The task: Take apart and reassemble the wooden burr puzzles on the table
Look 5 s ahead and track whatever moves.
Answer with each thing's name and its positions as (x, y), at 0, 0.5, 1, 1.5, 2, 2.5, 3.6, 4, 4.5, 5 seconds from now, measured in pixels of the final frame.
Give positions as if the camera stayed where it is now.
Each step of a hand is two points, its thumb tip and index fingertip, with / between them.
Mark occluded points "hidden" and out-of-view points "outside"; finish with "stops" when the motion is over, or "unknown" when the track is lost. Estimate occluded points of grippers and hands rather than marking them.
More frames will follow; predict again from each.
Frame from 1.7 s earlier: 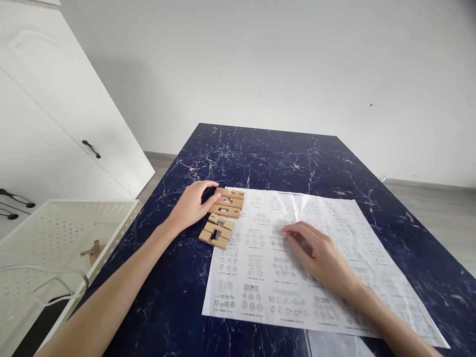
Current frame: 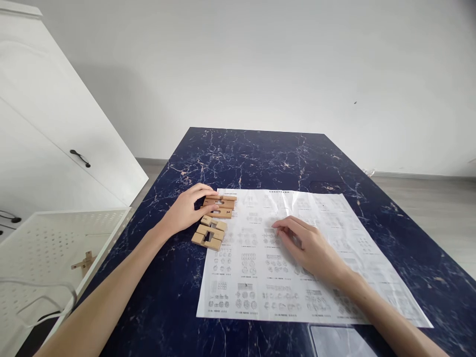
wooden slat with side notch: (221, 197) (222, 198) (222, 198) (222, 197) (221, 197) (234, 196) (288, 224) (301, 231) (288, 230) (287, 229)
darker slotted wooden slat: (220, 204) (220, 204) (220, 204) (220, 204) (220, 204) (233, 203) (300, 232) (323, 242) (319, 238) (313, 233)
light slotted wooden slat: (219, 212) (219, 212) (219, 212) (219, 212) (219, 212) (229, 210) (291, 240) (311, 250) (302, 250) (302, 246)
left hand: (220, 205)/(219, 196) (220, 205)/(219, 197) (218, 204)/(220, 196) (220, 207)/(218, 195) (219, 206)/(219, 197) (235, 206)/(233, 197) (291, 233)/(292, 229) (306, 241)/(308, 239) (300, 239)/(300, 235) (296, 238)/(296, 225)
right hand: (281, 233)/(272, 232) (281, 233)/(272, 232) (282, 233)/(272, 232) (282, 232)/(272, 231) (282, 233)/(272, 231) (283, 227)/(275, 226) (314, 206)/(308, 204) (308, 211)/(301, 209) (297, 215)/(289, 218) (297, 215)/(287, 220)

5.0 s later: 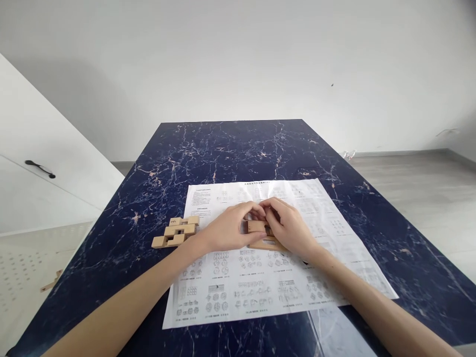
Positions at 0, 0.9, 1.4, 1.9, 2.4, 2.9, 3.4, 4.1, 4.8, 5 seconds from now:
wooden slat with side notch: (260, 226) (263, 216) (260, 208) (278, 186) (276, 187) (275, 187) (263, 201) (263, 203) (267, 204) (267, 204)
light slotted wooden slat: (267, 245) (267, 245) (267, 245) (267, 245) (272, 248) (273, 235) (234, 193) (243, 193) (247, 195) (248, 196)
left hand: (266, 235)/(267, 221) (256, 210)/(258, 207) (251, 203)/(253, 198) (268, 233)/(261, 232) (279, 260)/(268, 238) (270, 238)/(267, 238) (239, 198)/(242, 204) (247, 207)/(251, 188) (252, 211)/(255, 186) (253, 213)/(257, 189)
right hand: (268, 210)/(259, 217) (270, 199)/(265, 204) (265, 203)/(263, 207) (285, 184)/(283, 196) (284, 185)/(283, 198) (283, 185)/(279, 195) (271, 198)/(269, 209) (269, 202)/(268, 213) (269, 204)/(271, 215) (271, 204)/(273, 215)

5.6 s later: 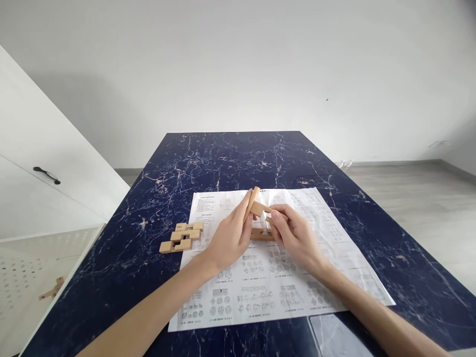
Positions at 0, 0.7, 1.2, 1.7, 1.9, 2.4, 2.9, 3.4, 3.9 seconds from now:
wooden slat with side notch: (266, 210) (266, 213) (265, 215) (259, 217) (259, 216) (263, 216) (267, 221) (254, 229) (238, 217)
light slotted wooden slat: (251, 203) (254, 205) (257, 207) (259, 212) (260, 211) (260, 211) (265, 219) (251, 227) (233, 209)
left hand: (255, 217)/(254, 187) (262, 221)/(257, 190) (261, 225)/(261, 195) (259, 225)/(265, 201) (259, 225)/(266, 202) (261, 225)/(259, 197) (266, 237)/(263, 203) (251, 207)/(251, 233) (233, 187)/(235, 219)
right hand: (273, 211)/(266, 218) (272, 215)/(263, 219) (271, 215)/(262, 220) (269, 217)/(260, 224) (268, 219)/(261, 225) (271, 213)/(263, 222) (271, 214)/(289, 237) (267, 222)/(267, 250) (268, 220)/(267, 229)

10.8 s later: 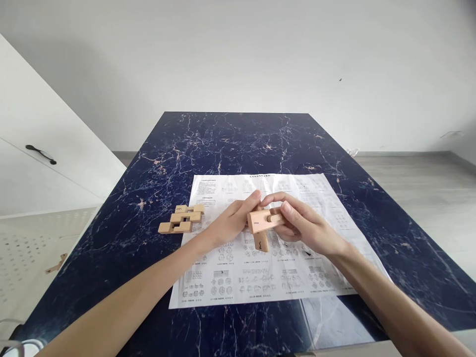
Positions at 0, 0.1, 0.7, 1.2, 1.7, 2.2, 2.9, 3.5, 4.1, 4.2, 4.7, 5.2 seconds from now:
wooden slat with side notch: (260, 237) (259, 232) (264, 227) (263, 224) (266, 224) (262, 224) (259, 225) (259, 227) (257, 224) (258, 222) (267, 206) (267, 208)
darker slotted wooden slat: (269, 219) (261, 213) (262, 206) (261, 203) (263, 203) (260, 206) (259, 212) (257, 214) (250, 219) (251, 217) (261, 196) (256, 198)
light slotted wooden slat: (270, 212) (267, 207) (270, 202) (270, 202) (271, 202) (269, 202) (266, 205) (265, 207) (262, 208) (262, 207) (264, 196) (262, 199)
left hand: (262, 191)/(252, 226) (259, 188)/(252, 222) (262, 192)/(260, 214) (262, 191)/(260, 213) (261, 192)/(252, 216) (261, 196)/(250, 213) (260, 206)/(259, 203) (259, 214)/(261, 205) (249, 214)/(255, 206) (250, 206)/(256, 203) (284, 224)/(267, 187) (283, 226)/(265, 192)
right hand: (278, 205)/(264, 212) (276, 204)/(264, 208) (274, 202)/(269, 203) (274, 202)/(272, 206) (273, 204)/(273, 209) (272, 205)/(271, 210) (267, 207)/(263, 207) (264, 209)/(264, 209) (257, 213)/(256, 216) (259, 210)/(259, 214) (272, 197)/(273, 205) (269, 201)/(269, 205)

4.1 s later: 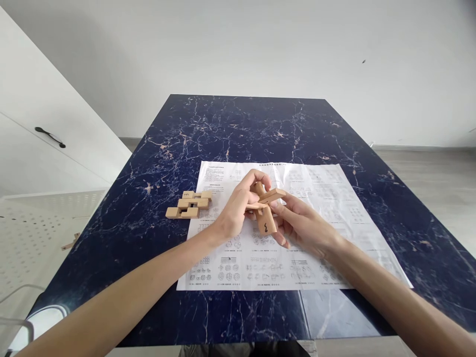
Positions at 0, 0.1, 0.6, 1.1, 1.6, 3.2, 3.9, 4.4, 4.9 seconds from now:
wooden slat with side notch: (265, 212) (267, 210) (276, 194) (276, 196) (275, 192) (343, 167) stops
darker slotted wooden slat: (258, 206) (259, 205) (270, 183) (266, 185) (263, 184) (344, 163) (346, 168) stops
light slotted wooden slat: (271, 196) (271, 195) (273, 184) (272, 187) (271, 187) (338, 168) (346, 168) stops
left hand: (259, 200)/(266, 193) (261, 192)/(267, 189) (296, 212)/(278, 173) (296, 214)/(276, 178) (292, 208)/(272, 170) (270, 193)/(270, 183) (276, 200)/(280, 196) (209, 227)/(199, 183) (204, 214)/(191, 177)
right hand: (267, 199)/(265, 204) (270, 196)/(268, 201) (284, 184)/(284, 193) (281, 188)/(279, 193) (282, 190)/(287, 203) (344, 160)/(345, 165) (280, 190)/(282, 198) stops

